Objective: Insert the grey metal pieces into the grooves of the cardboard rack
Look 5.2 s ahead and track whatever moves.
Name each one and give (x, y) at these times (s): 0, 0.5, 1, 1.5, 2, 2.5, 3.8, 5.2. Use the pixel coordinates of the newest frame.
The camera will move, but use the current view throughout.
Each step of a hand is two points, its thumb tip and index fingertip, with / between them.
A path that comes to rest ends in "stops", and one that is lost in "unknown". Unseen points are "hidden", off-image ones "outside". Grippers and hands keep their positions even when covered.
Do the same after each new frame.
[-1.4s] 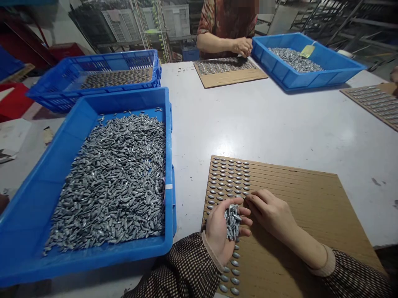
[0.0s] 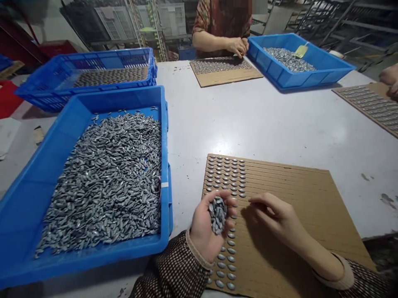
handful of grey metal pieces: (218, 214) (217, 222) (227, 243) (234, 254) (233, 253) (233, 251) (233, 253) (223, 244)
left hand: (218, 194)/(227, 194) (219, 201)/(225, 201) (229, 218)/(239, 215) (237, 226)/(246, 223) (235, 227)/(246, 227) (232, 224)/(245, 224) (232, 225)/(246, 229) (223, 218)/(232, 214)
right hand: (255, 207)/(251, 206) (249, 205)/(241, 205) (252, 210)/(242, 204) (255, 239)/(247, 241) (250, 213)/(242, 211) (254, 222)/(243, 213) (256, 224)/(249, 223) (252, 222)/(246, 217)

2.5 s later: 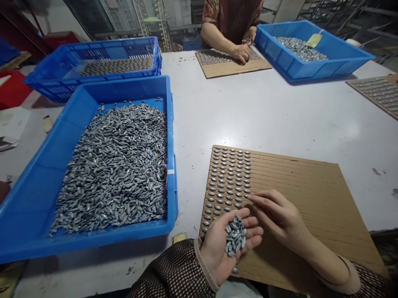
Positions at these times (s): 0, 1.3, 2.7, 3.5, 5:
handful of grey metal pieces: (236, 236) (236, 238) (226, 229) (223, 228) (222, 225)
left hand: (236, 210)/(249, 211) (235, 211)/(249, 216) (227, 204)/(236, 202) (218, 201)/(229, 201) (220, 202)/(231, 200)
right hand: (257, 209)/(246, 200) (259, 212)/(252, 210) (255, 209)/(249, 205) (262, 217)/(255, 214) (256, 215)/(246, 209)

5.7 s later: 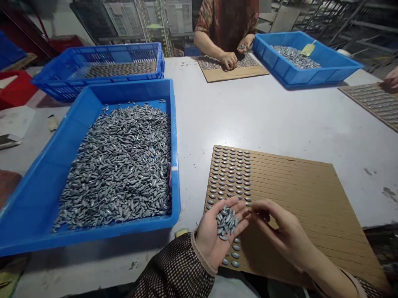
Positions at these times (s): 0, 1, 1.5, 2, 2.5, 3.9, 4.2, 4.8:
handful of grey metal pieces: (226, 222) (219, 217) (219, 216) (220, 217) (223, 219) (218, 218) (222, 220) (224, 222)
left hand: (225, 200)/(235, 198) (219, 197)/(226, 194) (219, 197)/(226, 194) (220, 198)/(227, 195) (220, 198)/(229, 196) (218, 199)/(227, 196) (222, 199)/(232, 197) (227, 202)/(235, 200)
right hand: (258, 217)/(249, 209) (252, 214)/(247, 212) (253, 213)/(247, 211) (253, 213)/(248, 216) (244, 222)/(236, 211) (257, 225)/(244, 219) (257, 228)/(245, 216) (239, 227)/(229, 225)

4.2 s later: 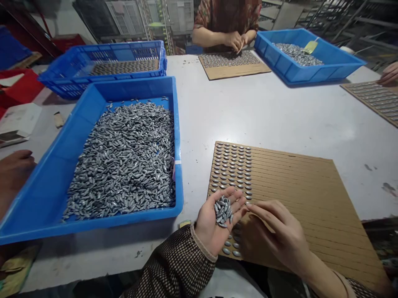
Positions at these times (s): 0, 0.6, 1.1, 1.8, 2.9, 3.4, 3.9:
grey oval metal piece: hidden hidden hidden hidden (235, 209) (255, 223) (245, 221)
left hand: (224, 192)/(233, 190) (228, 194)/(236, 192) (217, 192)/(223, 189) (222, 192)/(229, 190) (224, 194)/(234, 193) (220, 192)/(226, 190) (221, 193)/(227, 191)
right hand: (257, 218)/(245, 207) (240, 217)/(230, 215) (259, 222)/(254, 220) (256, 222)/(244, 218) (243, 218)/(237, 218) (264, 229)/(257, 227) (252, 225)/(245, 224)

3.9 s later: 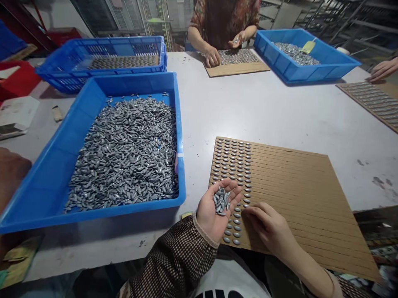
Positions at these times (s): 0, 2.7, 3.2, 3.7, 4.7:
handful of grey metal pieces: (221, 200) hidden (226, 215) (210, 211) (214, 222)
grey oval metal piece: (244, 211) (231, 186) stops
right hand: (252, 214)/(245, 213) (235, 202)/(230, 198) (245, 205)/(240, 204) (242, 196)/(237, 195) (233, 209)/(228, 205)

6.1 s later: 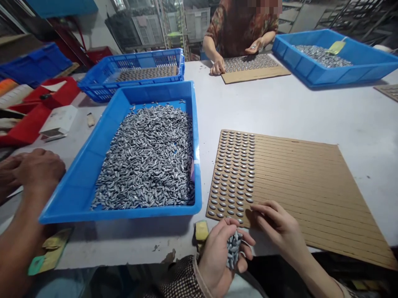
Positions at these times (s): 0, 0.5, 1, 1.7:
left hand: (236, 226)/(238, 228) (248, 232)/(248, 229) (247, 228)/(242, 226) (249, 228)/(244, 232)
right hand: (258, 215)/(252, 211) (254, 211)/(247, 208) (255, 211)/(247, 207) (255, 238)/(250, 234)

